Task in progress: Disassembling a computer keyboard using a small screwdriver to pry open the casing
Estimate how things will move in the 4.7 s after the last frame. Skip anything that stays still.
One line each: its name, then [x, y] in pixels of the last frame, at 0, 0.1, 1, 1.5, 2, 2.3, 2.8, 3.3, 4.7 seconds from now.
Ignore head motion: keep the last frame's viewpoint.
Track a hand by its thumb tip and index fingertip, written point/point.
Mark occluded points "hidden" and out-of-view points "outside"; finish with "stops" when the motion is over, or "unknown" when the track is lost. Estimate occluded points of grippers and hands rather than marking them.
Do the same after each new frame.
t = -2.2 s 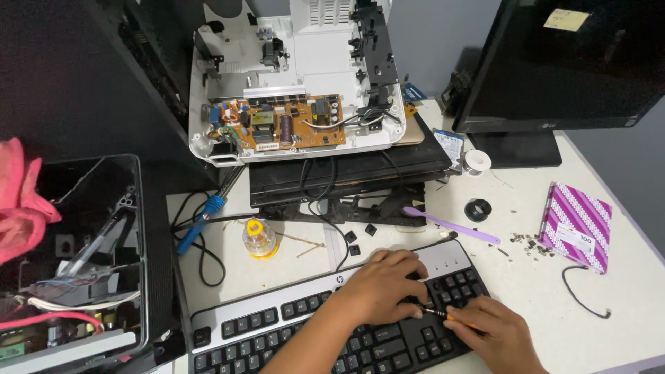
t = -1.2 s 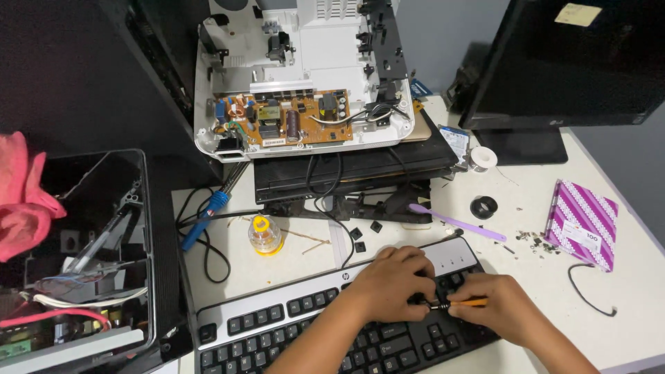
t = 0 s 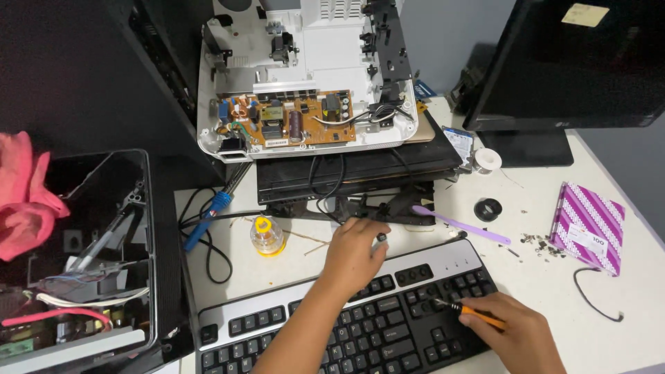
small orange-handled screwdriver: [471, 312] [469, 315] [444, 296] [442, 300] [458, 314] [443, 310] [438, 309] [434, 313] [449, 305]
left hand: [387, 247]/[391, 232] [393, 255]/[396, 237] [423, 302]/[427, 294] [427, 301]/[430, 291] [417, 282]/[422, 266] [415, 326]/[418, 304] [414, 320]/[425, 295] [414, 322]/[420, 308] [412, 320]/[419, 311]
right hand: [464, 320]/[462, 304] [463, 321]/[461, 304] [446, 298]/[443, 293] [446, 305]/[448, 300] [458, 322]/[454, 306] [446, 318]/[441, 306] [439, 312]/[440, 307] [438, 316]/[439, 306] [433, 314]/[434, 308]

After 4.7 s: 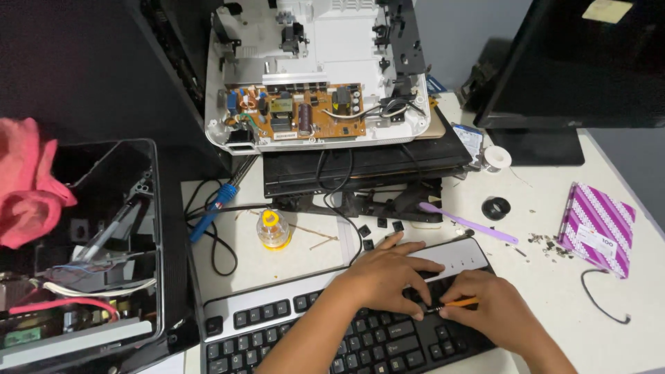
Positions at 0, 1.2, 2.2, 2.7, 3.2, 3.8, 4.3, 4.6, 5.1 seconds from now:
small orange-handled screwdriver: [457, 303] [459, 288] [463, 294] [447, 301] [460, 343] [470, 312] [468, 362] hidden hidden
left hand: [421, 318]/[427, 308] [421, 271]/[428, 256] [422, 290]/[428, 273] [427, 305]/[431, 286] [430, 298]/[435, 277] [434, 307]/[433, 287] [446, 367]/[466, 288] [452, 369]/[467, 293] [451, 369]/[477, 316]
right hand: [441, 312]/[442, 306] [451, 297]/[452, 275] [450, 300]/[450, 286] [435, 308]/[438, 296] [459, 352]/[452, 342] [462, 330]/[460, 303] outside/[471, 354] outside/[463, 356] [479, 373]/[469, 355]

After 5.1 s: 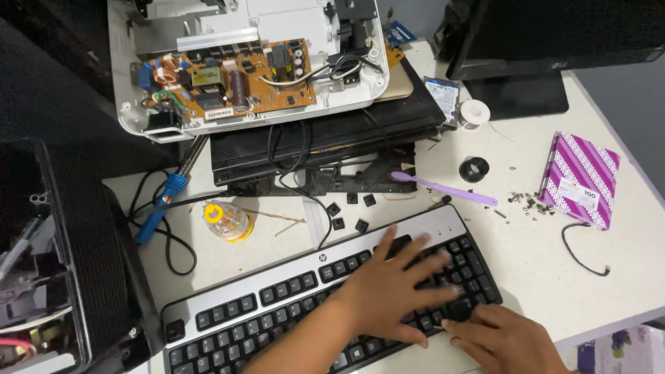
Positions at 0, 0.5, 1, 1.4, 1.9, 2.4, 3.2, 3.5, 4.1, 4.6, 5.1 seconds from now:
small orange-handled screwdriver: hidden hidden [438, 327] [433, 308] [427, 283] [485, 267] [437, 251] [415, 241] [433, 251] stops
black keycap: hidden hidden hidden hidden [387, 226] [428, 270] hidden hidden hidden hidden hidden
left hand: [426, 346]/[451, 290] [431, 341]/[431, 328] [432, 338]/[431, 325] [433, 332]/[434, 319] [395, 234]/[399, 218] [417, 294]/[427, 247] [405, 259]/[416, 215] [400, 277]/[420, 205] [388, 255]/[402, 194] [386, 259]/[407, 201] [387, 260]/[410, 205]
right hand: [458, 341]/[447, 325] [451, 345]/[443, 325] [452, 330]/[446, 327] [449, 332]/[450, 328] [420, 285]/[425, 288] [441, 276]/[467, 283] [434, 265]/[437, 240] [420, 274]/[402, 259] [438, 329]/[429, 307] [426, 331]/[420, 316] [427, 324]/[421, 320]

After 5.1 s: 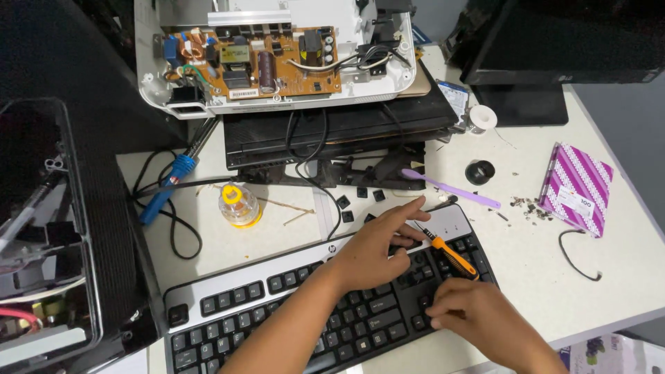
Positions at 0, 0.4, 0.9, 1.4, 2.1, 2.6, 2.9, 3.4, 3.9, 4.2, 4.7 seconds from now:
left hand: [400, 253]/[424, 199] [395, 250]/[421, 196] [393, 232]/[410, 194] [404, 234]/[421, 222] [402, 232]/[417, 215] [402, 237]/[421, 220] [401, 236]/[421, 219] [403, 235]/[421, 218] [401, 235]/[419, 218] [401, 234]/[419, 219] [387, 222]/[402, 203]
right hand: [431, 319]/[425, 315] [433, 324]/[438, 319] [433, 276]/[427, 257] [440, 277]/[427, 264] [425, 283]/[416, 263] [412, 284]/[400, 275] [413, 284]/[404, 276] [435, 283]/[428, 277] [427, 286]/[426, 276] [412, 288]/[404, 282] [410, 287]/[403, 289]

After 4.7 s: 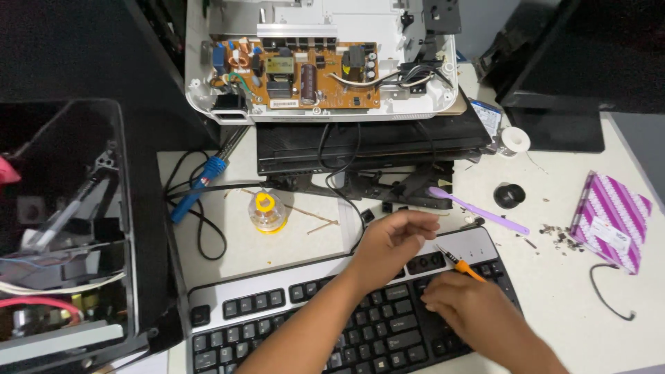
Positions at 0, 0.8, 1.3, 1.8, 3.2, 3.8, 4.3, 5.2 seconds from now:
small orange-handled screwdriver: [465, 269] [465, 269] [465, 269] [465, 269] [465, 269] [465, 269] [481, 320] [473, 302]
left hand: [417, 237]/[434, 220] [376, 207]/[386, 199] [384, 210]/[393, 200] [391, 211]/[401, 200] [389, 207]/[398, 198] [402, 215]/[411, 208] [427, 328]/[436, 301] [421, 315]/[434, 296]
right hand: [434, 305]/[427, 307] [433, 305]/[430, 310] [438, 312]/[435, 308] [438, 308]/[439, 292] [443, 313]/[432, 288] [442, 306]/[442, 277] [484, 328]/[468, 306] [453, 310]/[450, 302]

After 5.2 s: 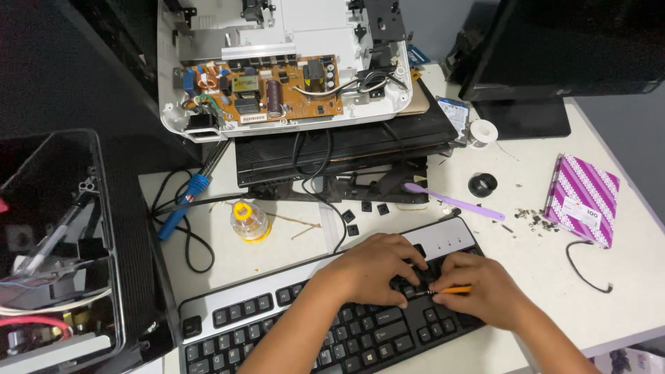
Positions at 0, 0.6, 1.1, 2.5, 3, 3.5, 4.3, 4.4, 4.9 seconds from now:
small orange-handled screwdriver: [452, 290] [458, 314] [444, 322] [468, 287] [401, 239] [386, 233] [391, 265] [394, 260] [393, 255]
left hand: [404, 308]/[416, 288] [397, 284]/[423, 285] [387, 263]/[419, 265] [394, 277]/[403, 264] [403, 264]/[411, 249] [395, 265]/[406, 249] [413, 245]/[417, 237] [412, 242]/[415, 235] [409, 237]/[413, 231]
right hand: [435, 300]/[431, 293] [449, 319]/[438, 292] [433, 327]/[416, 293] [453, 291]/[454, 283] unknown

